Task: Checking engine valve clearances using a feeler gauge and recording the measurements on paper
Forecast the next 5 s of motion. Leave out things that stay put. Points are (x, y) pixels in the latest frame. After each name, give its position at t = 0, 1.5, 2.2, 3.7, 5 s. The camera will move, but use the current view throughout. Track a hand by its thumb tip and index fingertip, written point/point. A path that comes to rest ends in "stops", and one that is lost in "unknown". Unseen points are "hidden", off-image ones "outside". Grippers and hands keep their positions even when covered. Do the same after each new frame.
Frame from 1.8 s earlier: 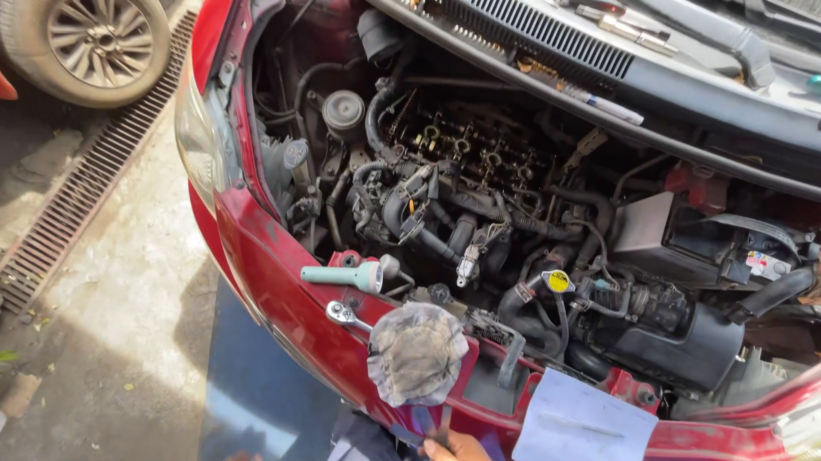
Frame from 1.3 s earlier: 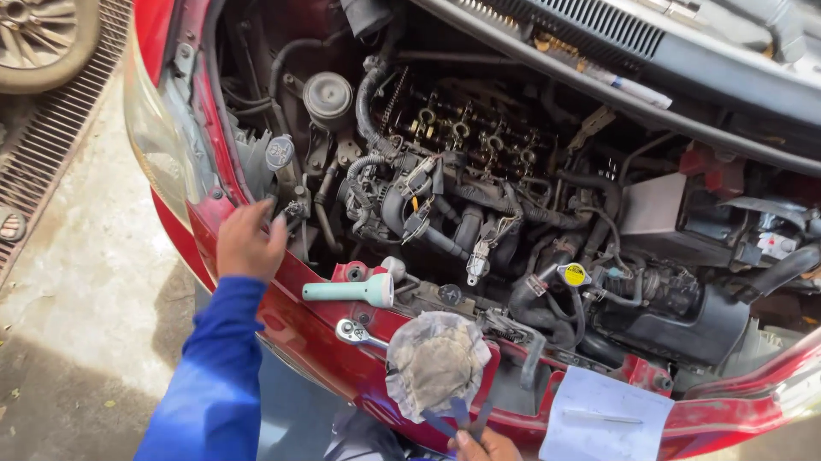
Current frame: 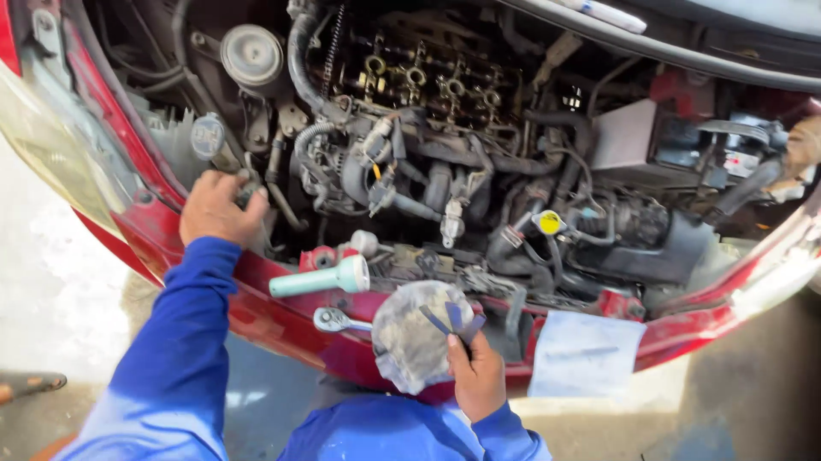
metal feeler gauge: (459, 330) (568, 329) (533, 390) outside outside
yellow and grey rag: (421, 336) (533, 375) (469, 344) stops
left hand: (259, 193)/(244, 181) outside/(489, 440) outside outside outside
right hand: (454, 340)/(451, 319) (550, 337)/(538, 326) (540, 396)/(506, 392) outside outside

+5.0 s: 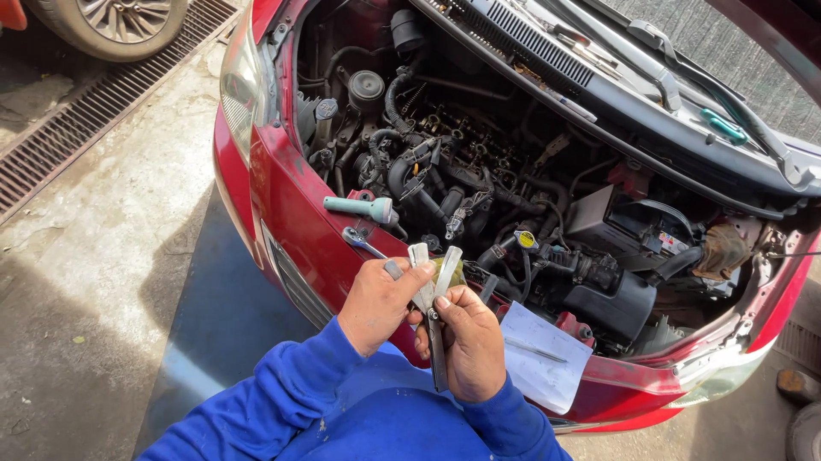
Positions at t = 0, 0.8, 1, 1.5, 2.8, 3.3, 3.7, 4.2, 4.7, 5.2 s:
metal feeler gauge: (431, 312) (424, 320) (426, 320) (429, 309) (412, 277) (413, 270) (417, 276) (440, 286) (459, 275) (471, 285)
left hand: (431, 266)/(425, 291) (425, 272)/(405, 299) (421, 261)/(403, 298) (422, 249)/(428, 284) (414, 233)/(394, 246) (426, 214)/(411, 243) (446, 236)/(430, 263) (405, 299)/(405, 291) (415, 286)/(415, 303) (434, 297)/(434, 298)
right hand: (439, 300)/(445, 310) (431, 305)/(430, 309) (426, 303)/(414, 292) (441, 295)/(422, 279) (417, 266)/(411, 259) (422, 263)/(413, 257) (415, 259)/(407, 264) (459, 272)/(452, 270) (446, 292)/(470, 272) (458, 302)/(479, 280)

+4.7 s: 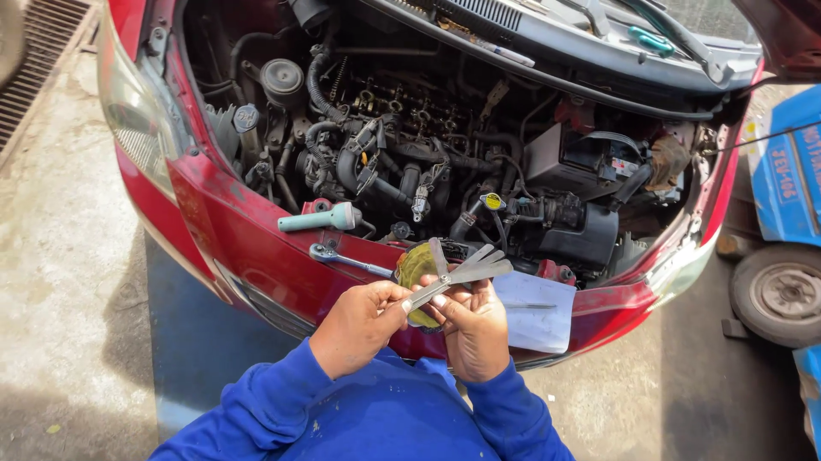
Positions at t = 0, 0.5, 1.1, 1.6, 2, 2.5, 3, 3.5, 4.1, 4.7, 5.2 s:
metal feeler gauge: (446, 279) (462, 286) (495, 279) (500, 293) (476, 293) (477, 300) (465, 304) (451, 307) (397, 293) (396, 187) (414, 80)
left hand: (408, 306)/(412, 322) (430, 313)/(429, 313) (447, 313)/(441, 313) (455, 327)/(449, 322) (442, 320)/(443, 315) (440, 321)/(442, 327) (426, 292)/(428, 306) (422, 303)/(419, 302) (391, 256)/(384, 268) (219, 101)/(203, 86) (220, 93)/(205, 72)
right hand: (439, 300)/(455, 270) (453, 305)/(466, 275) (490, 295)/(512, 280) (490, 310)/(520, 306) (476, 309)/(489, 278) (479, 311)/(473, 293) (503, 265)/(467, 296) (451, 296)/(458, 296) (398, 284)/(402, 287) (394, 179)/(393, 180) (410, 86)/(411, 90)

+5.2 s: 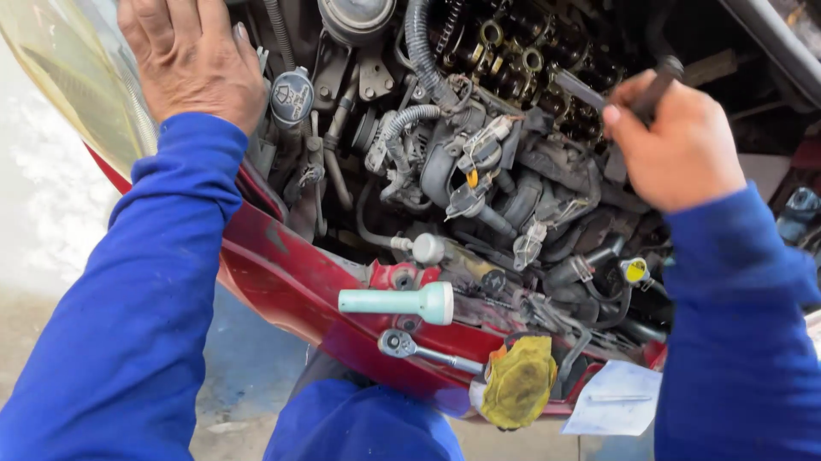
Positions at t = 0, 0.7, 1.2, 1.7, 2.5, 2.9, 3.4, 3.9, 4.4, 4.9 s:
metal feeler gauge: (629, 102) (507, 11) (561, 9) (552, 359) outside outside outside outside outside outside
right hand: (615, 113)/(612, 119) (513, 22)/(508, 26) (549, 15)/(544, 20) (557, 346)/(562, 338) outside outside outside outside outside outside

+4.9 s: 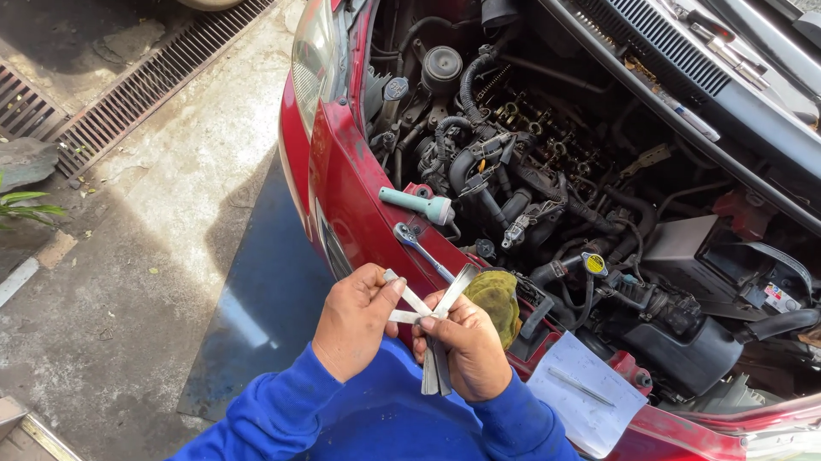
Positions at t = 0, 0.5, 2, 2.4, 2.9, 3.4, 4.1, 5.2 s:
metal feeler gauge: (432, 323) (447, 298) (534, 91) (516, 94) (510, 100) (515, 96) (523, 97) (514, 110)
left hand: (402, 282)/(394, 303) (410, 280)/(413, 293) (387, 54)/(380, 37) (386, 45)/(381, 29) stops
right hand: (421, 321)/(427, 309) (438, 287)/(440, 288) (533, 94)/(533, 96) (517, 107)/(515, 108) (510, 109)/(508, 111) (517, 109)/(517, 111) (525, 103)/(526, 106) (520, 120)/(518, 122)

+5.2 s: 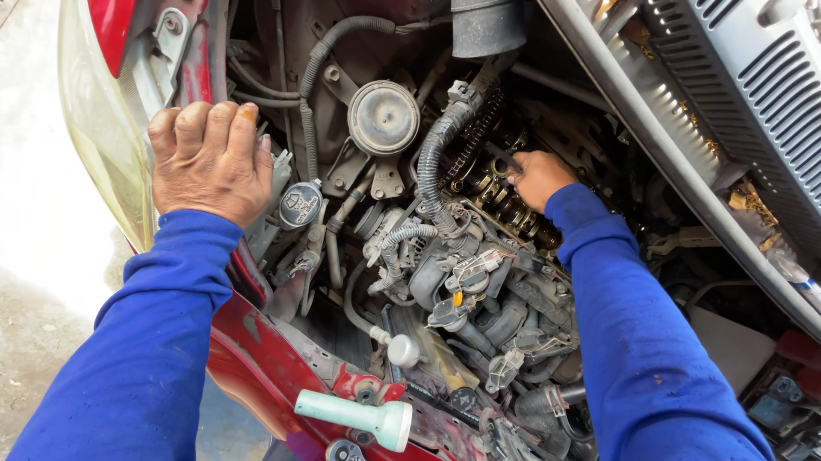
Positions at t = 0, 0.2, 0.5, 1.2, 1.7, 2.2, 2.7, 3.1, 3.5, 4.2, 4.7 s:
metal feeler gauge: (504, 160) (506, 161) (507, 158) (520, 154) (506, 159) (544, 156) (548, 161) (518, 158) (512, 165) (577, 161) outside
left hand: (263, 140)/(250, 110) (263, 140)/(250, 110) (262, 140)/(252, 112) (265, 137)/(251, 110) (263, 136)/(249, 108) (265, 136)/(248, 108) (266, 139)/(252, 110) (265, 138)/(249, 107) (264, 139)/(250, 108) (266, 139)/(249, 108) (250, 242)/(245, 218)
right hand: (513, 179)/(511, 179) (513, 179)/(512, 180) (513, 177)/(514, 177) (525, 172)/(527, 175) (512, 181)/(513, 182) (548, 163)/(550, 157) (550, 181)/(554, 181) (522, 178)/(524, 180) (515, 183)/(516, 171) (572, 182)/(580, 182) outside

